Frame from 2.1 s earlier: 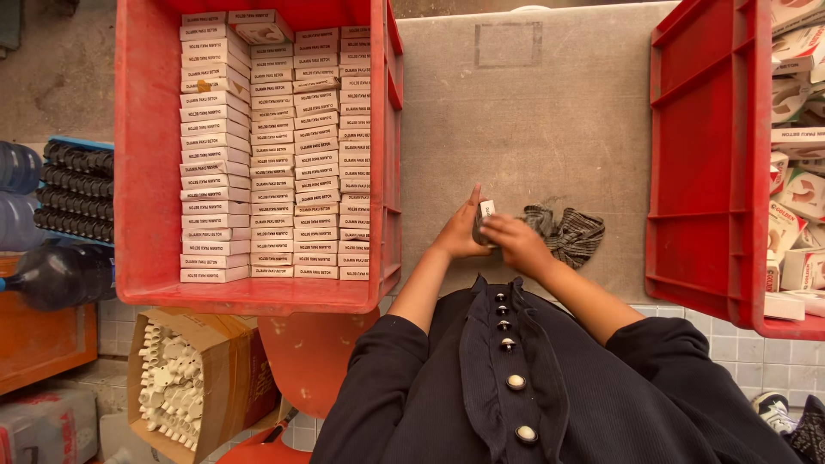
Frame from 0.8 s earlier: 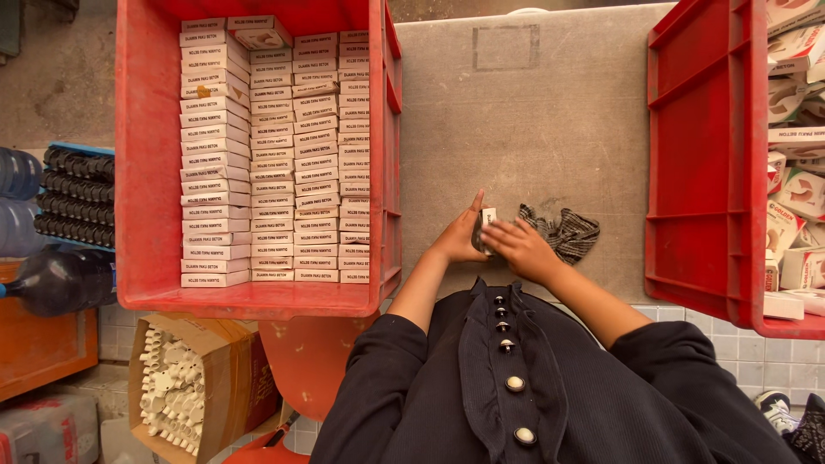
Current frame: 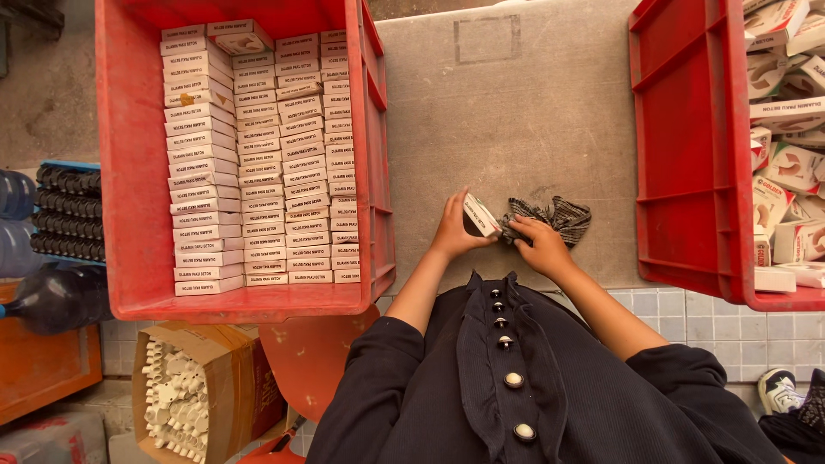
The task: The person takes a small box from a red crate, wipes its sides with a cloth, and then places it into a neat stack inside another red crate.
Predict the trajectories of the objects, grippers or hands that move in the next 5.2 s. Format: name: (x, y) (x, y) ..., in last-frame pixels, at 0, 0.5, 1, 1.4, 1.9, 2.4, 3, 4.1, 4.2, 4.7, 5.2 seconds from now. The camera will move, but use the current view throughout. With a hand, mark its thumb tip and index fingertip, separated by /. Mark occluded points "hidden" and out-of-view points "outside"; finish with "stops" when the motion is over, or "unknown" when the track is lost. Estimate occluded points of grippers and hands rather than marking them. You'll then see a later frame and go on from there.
small white printed box: (481, 217) (481, 206) (391, 156) (229, 96) (240, 53) (240, 56) (240, 47) stops
small white printed box: (786, 112) (786, 112) (786, 112) (786, 112) (786, 112) (786, 112) (786, 112) (786, 112) (786, 112) (780, 117) outside
left hand: (495, 245)/(467, 185) (500, 243)/(459, 183) (375, 217)/(308, 164) (207, 102)/(176, 96) (223, 51)/(201, 56) (226, 56)/(211, 64) (232, 55)/(217, 69) outside outside outside/(789, 106) outside
right hand: (517, 241)/(509, 223) (507, 203)/(499, 216) (401, 184)/(422, 126) (223, 119)/(243, 70) (234, 62)/(253, 43) (221, 31)/(255, 34) (277, 31)/(287, 50) outside outside outside outside

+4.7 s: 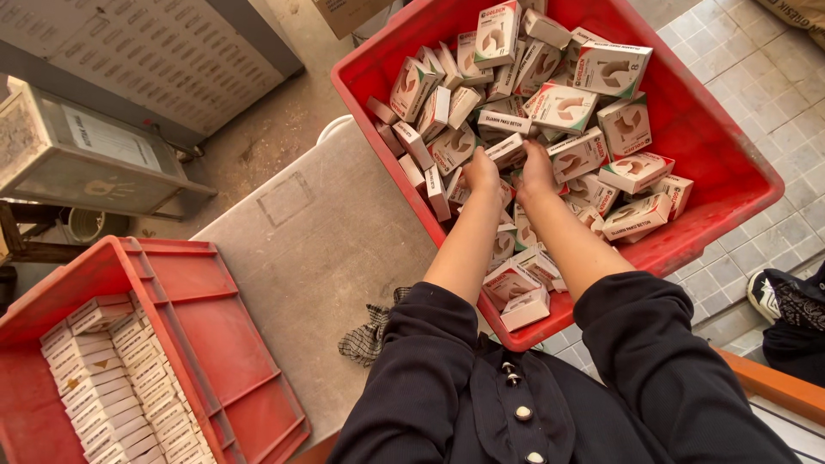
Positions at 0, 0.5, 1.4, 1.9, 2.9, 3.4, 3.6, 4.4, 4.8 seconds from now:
small white printed box: (507, 150) (512, 142) (309, 355) (310, 359) (334, 347) stops
dark striped cloth: (371, 334) (371, 334) (371, 334) (393, 329) (379, 328) (379, 328) (376, 326) (374, 328) (368, 329)
left hand: (481, 145)/(480, 161) (488, 148)/(479, 145) (316, 370)/(333, 369) (331, 377)/(293, 337) (357, 369)/(325, 320) (357, 369)/(324, 320) stops
right hand: (525, 135)/(530, 134) (550, 125)/(538, 135) (326, 348)/(317, 321) (381, 331)/(363, 321) (382, 341)/(349, 340) (375, 343)/(343, 340) (380, 340)/(352, 347) (364, 345)/(335, 341) (352, 336)/(326, 332)

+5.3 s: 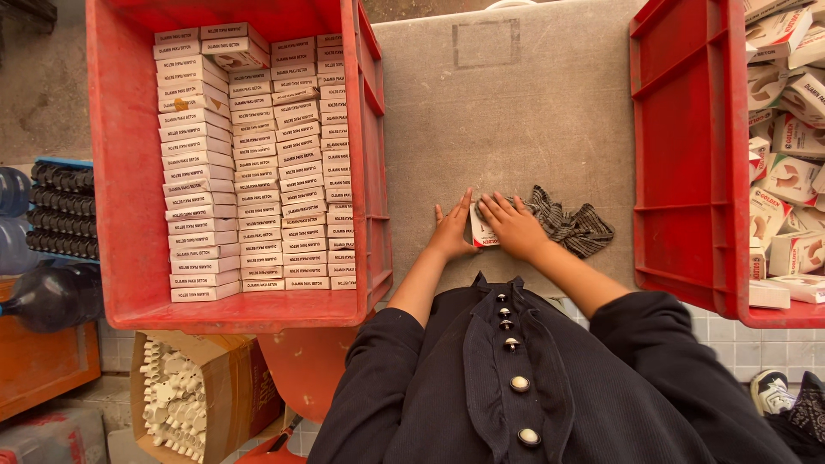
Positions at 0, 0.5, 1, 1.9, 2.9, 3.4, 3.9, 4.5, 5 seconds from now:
dark striped cloth: (565, 224) (567, 225) (564, 222) (558, 228) (570, 233) (544, 229) (543, 233) (543, 232) (555, 235)
right hand: (503, 227)/(478, 205) (505, 229)/(479, 207) (509, 226)/(478, 207) (502, 254)/(472, 238) (538, 219)/(516, 197) (507, 236)/(471, 219) (512, 248)/(472, 235) (520, 256)/(506, 259) (497, 244)/(482, 215)

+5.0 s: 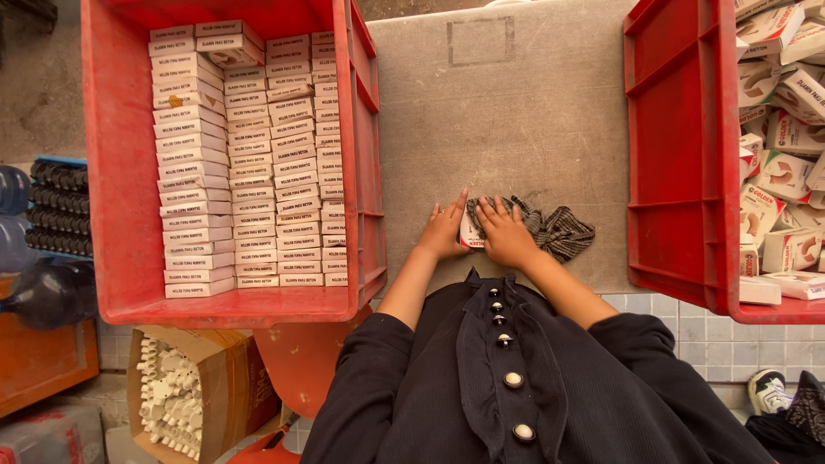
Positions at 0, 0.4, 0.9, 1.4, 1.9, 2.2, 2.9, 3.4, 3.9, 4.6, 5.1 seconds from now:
right hand: (491, 239)/(476, 210) (495, 236)/(477, 212) (475, 240)/(471, 207) (499, 220)/(485, 209) (497, 246)/(472, 232) (486, 246)/(459, 226) (490, 245)/(472, 237) (483, 239)/(473, 229) (473, 237)/(465, 227) (470, 243)/(461, 233) (493, 248)/(484, 232)

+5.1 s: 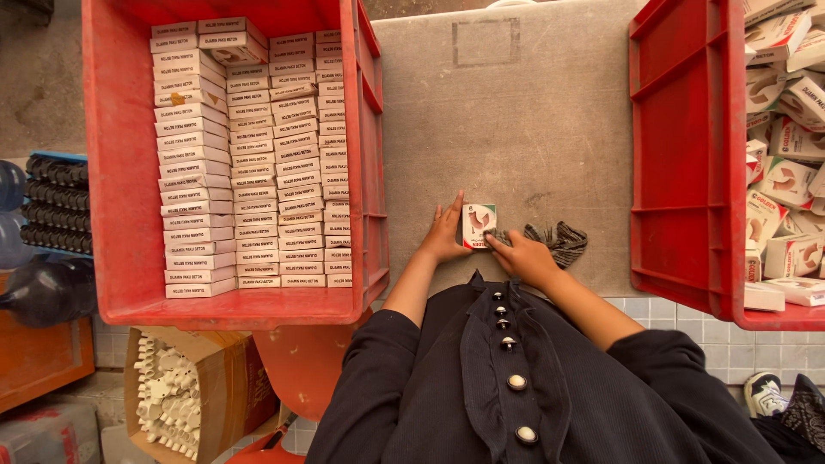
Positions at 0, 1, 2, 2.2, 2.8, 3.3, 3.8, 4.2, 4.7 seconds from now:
small white printed box: (480, 226) (484, 221) (484, 219) (477, 214) (484, 211) (486, 209) (489, 214) (448, 197) (242, 119)
dark striped cloth: (552, 242) (551, 239) (540, 238) (555, 239) (525, 237) (517, 240) (555, 249) stops
left hand: (471, 254)/(461, 189) (485, 254)/(480, 186) (499, 226)/(466, 192) (492, 221)/(473, 197) (492, 208)/(474, 198) (501, 214)/(481, 197) (483, 198)/(473, 211) (441, 226)/(397, 183) (237, 143)/(197, 121)
right hand: (495, 252)/(486, 236) (512, 247)/(482, 239) (532, 231)/(520, 217) (502, 228)/(485, 216) (537, 223)/(526, 209) (519, 246)/(501, 232) (500, 240)/(512, 201) (457, 223)/(454, 205) (244, 146)/(241, 128)

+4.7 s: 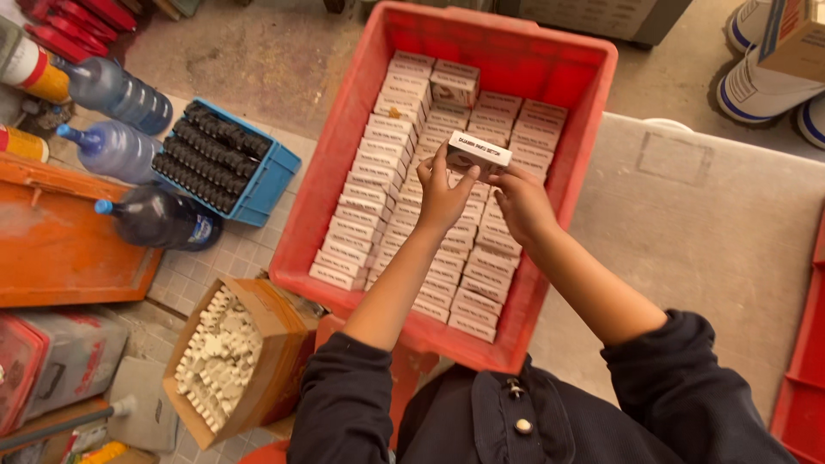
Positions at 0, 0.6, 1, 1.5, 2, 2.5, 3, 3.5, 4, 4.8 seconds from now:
small white printed box: (477, 153) (450, 102) stops
small white printed box: outside outside outside outside outside outside outside outside (725, 342) (622, 340)
dark striped cloth: (695, 381) (695, 381) (695, 381) (695, 381) (695, 381) (695, 381) (695, 381) (695, 381) (695, 381) (708, 395)
left hand: (479, 174)/(448, 143) (448, 99)/(437, 105) (453, 111)/(435, 101) (454, 106)/(439, 118) outside outside outside outside (727, 376)/(688, 328) (611, 368)/(632, 309)
right hand: (490, 179)/(490, 163) (454, 119)/(464, 120) (475, 101)/(481, 112) (540, 103)/(524, 114) outside outside outside outside (781, 351)/(766, 327) (680, 382)/(667, 370)

